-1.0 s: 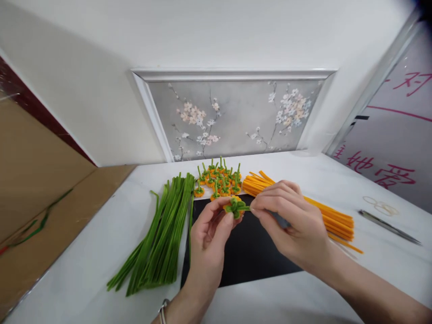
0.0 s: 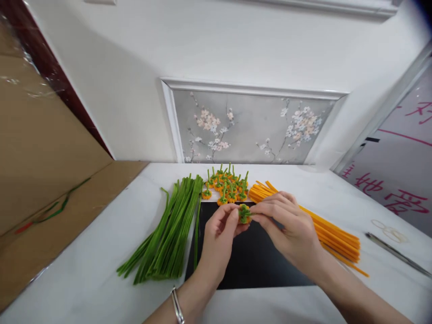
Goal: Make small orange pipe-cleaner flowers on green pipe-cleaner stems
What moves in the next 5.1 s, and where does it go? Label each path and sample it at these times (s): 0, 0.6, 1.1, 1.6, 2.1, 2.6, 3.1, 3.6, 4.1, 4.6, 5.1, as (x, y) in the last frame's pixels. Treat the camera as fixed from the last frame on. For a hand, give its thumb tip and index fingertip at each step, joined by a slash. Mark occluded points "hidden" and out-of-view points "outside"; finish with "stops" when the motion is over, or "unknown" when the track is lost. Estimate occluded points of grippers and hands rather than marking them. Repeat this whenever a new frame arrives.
small orange flower with green stem: (244, 214) (221, 201) stops
orange pipe cleaner: hidden hidden hidden hidden hidden hidden hidden hidden hidden (302, 218) (262, 240)
orange pipe cleaner: hidden hidden hidden hidden hidden hidden hidden hidden hidden (302, 214) (267, 238)
left hand: (241, 210)/(243, 210) (226, 210)/(218, 203) (235, 224)/(228, 212) (235, 228)/(230, 214) (241, 227)/(234, 214) (252, 232)/(251, 229) (275, 259)/(273, 259) (264, 239)/(264, 239) (266, 242)/(265, 243) (258, 230)/(258, 229) (247, 223)/(245, 220)
right hand: (255, 213)/(250, 216) (228, 190)/(226, 195) (215, 186)/(214, 189) (219, 190)/(218, 191) (295, 194)/(287, 191) (323, 230)/(306, 225) (290, 223)/(281, 221) (298, 221)/(293, 222) (296, 216)/(297, 220) (303, 216)/(297, 214) (282, 244)/(278, 249)

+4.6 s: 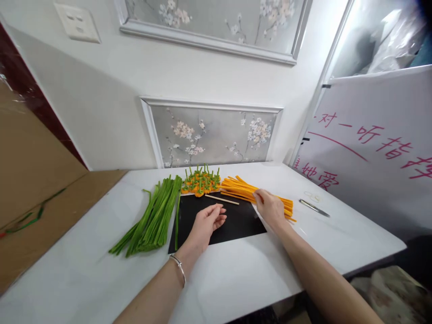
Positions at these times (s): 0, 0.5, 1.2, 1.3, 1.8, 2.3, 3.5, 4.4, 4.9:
orange pipe cleaner: (255, 197) (225, 212) (232, 232) (214, 263) (204, 273) (202, 274) (193, 277) (192, 275) (190, 275)
orange pipe cleaner: (255, 194) (228, 210) (221, 200) (225, 200) (265, 228) (269, 233) (262, 217) (263, 224) (261, 226)
left hand: (222, 207)/(223, 207) (212, 199)/(212, 200) (215, 200)/(217, 206) (216, 199)/(217, 206) (223, 207)/(225, 213) (221, 206)/(223, 216) (225, 209)/(224, 220) stops
right hand: (255, 195)/(253, 196) (239, 213)/(238, 219) (227, 203)/(219, 201) (231, 202)/(224, 200) (228, 206)/(224, 211) (224, 207)/(220, 205) stops

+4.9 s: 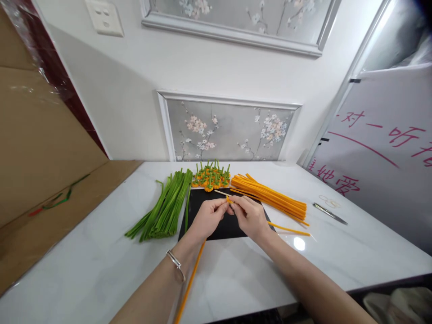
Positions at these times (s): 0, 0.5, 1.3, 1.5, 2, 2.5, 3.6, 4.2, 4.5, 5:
orange pipe cleaner: (197, 264) (197, 263) (191, 273) (190, 273) (190, 269) (191, 266) (196, 265) stops
orange pipe cleaner: (271, 224) (272, 223) (276, 229) (278, 230) (273, 219) (274, 220) (283, 212) (267, 201) (274, 205) (273, 206)
left hand: (231, 203)/(231, 216) (232, 202)/(231, 214) (228, 209)/(232, 219) (230, 210)/(232, 222) (226, 209)/(230, 220) (232, 209)/(229, 221) (232, 212)/(227, 215) stops
right hand: (236, 203)/(228, 201) (236, 203)/(229, 204) (230, 205)/(231, 206) (231, 204)/(233, 210) (236, 203)/(230, 205) (235, 206)/(232, 211) (240, 205)/(231, 205) (242, 208)/(228, 207) (243, 208)/(232, 211) (240, 209)/(230, 212)

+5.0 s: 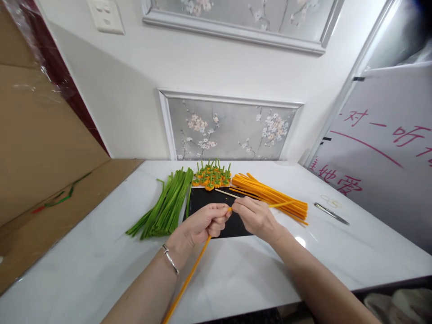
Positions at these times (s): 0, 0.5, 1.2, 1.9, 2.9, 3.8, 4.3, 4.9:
orange pipe cleaner: (196, 263) hidden hidden hidden (203, 261) (196, 260) (202, 262) (184, 288)
orange pipe cleaner: (274, 205) (283, 213) (291, 219) (295, 232) (280, 209) (280, 210) (279, 208) (276, 212)
left hand: (232, 212)/(226, 218) (231, 211)/(231, 218) (230, 211)/(232, 218) (229, 210)/(233, 213) (238, 209)/(237, 220) (236, 208)/(237, 220) (238, 213)/(236, 216) (227, 209)/(231, 217)
right hand: (240, 208)/(231, 211) (240, 210)/(241, 215) (240, 209)/(240, 213) (237, 204)/(241, 213) (242, 204)/(239, 212) stops

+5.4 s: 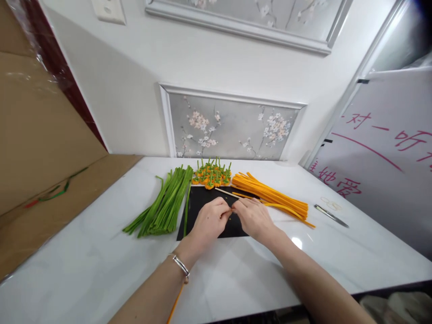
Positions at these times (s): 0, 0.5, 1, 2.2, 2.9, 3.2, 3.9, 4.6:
orange pipe cleaner: (182, 288) (189, 265) (181, 280) (241, 227) (180, 287) (195, 260) (189, 270) (234, 206)
orange pipe cleaner: (274, 205) (275, 203) (278, 209) (293, 231) (271, 221) (276, 221) (284, 229) (318, 223)
thin wooden stick: (229, 193) (229, 193) (229, 193) (229, 193) (229, 193) (228, 193) (216, 199) (263, 178)
left hand: (228, 210)/(231, 218) (231, 213)/(234, 203) (233, 214)/(231, 220) (239, 226)/(236, 233) (229, 224)/(234, 220) (227, 229)/(232, 217) (236, 218)/(233, 214) (225, 211)/(224, 209)
right hand: (236, 208)/(235, 213) (238, 205)/(236, 211) (235, 208)/(235, 213) (281, 226)/(281, 238) (247, 195)/(246, 197) (239, 196)/(238, 194) (238, 204)/(235, 204) (275, 187)/(270, 184)

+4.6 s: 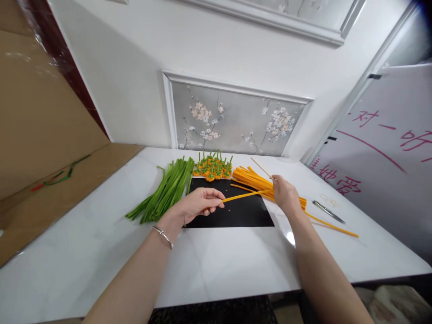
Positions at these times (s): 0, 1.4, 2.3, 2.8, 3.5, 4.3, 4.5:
orange pipe cleaner: (233, 198) (282, 204) (276, 201) (275, 201) (276, 201) (235, 204) (238, 206)
orange pipe cleaner: (315, 218) (340, 238) (352, 248) (351, 248) (352, 246) (317, 209) (314, 205)
thin wooden stick: (264, 171) (229, 194) (242, 218) (247, 219) (242, 197) (234, 199) (236, 199)
left hand: (224, 202)/(224, 200) (227, 199)/(228, 205) (235, 215)/(228, 232) (235, 230)/(226, 236) (232, 206)/(233, 210) (228, 204)/(228, 213) (227, 206)/(228, 213)
right hand: (274, 182)/(270, 178) (253, 191)/(243, 188) (242, 203)/(235, 207) (240, 207)/(235, 209) (237, 209)/(240, 218) (238, 204)/(238, 208) (236, 199)/(236, 200)

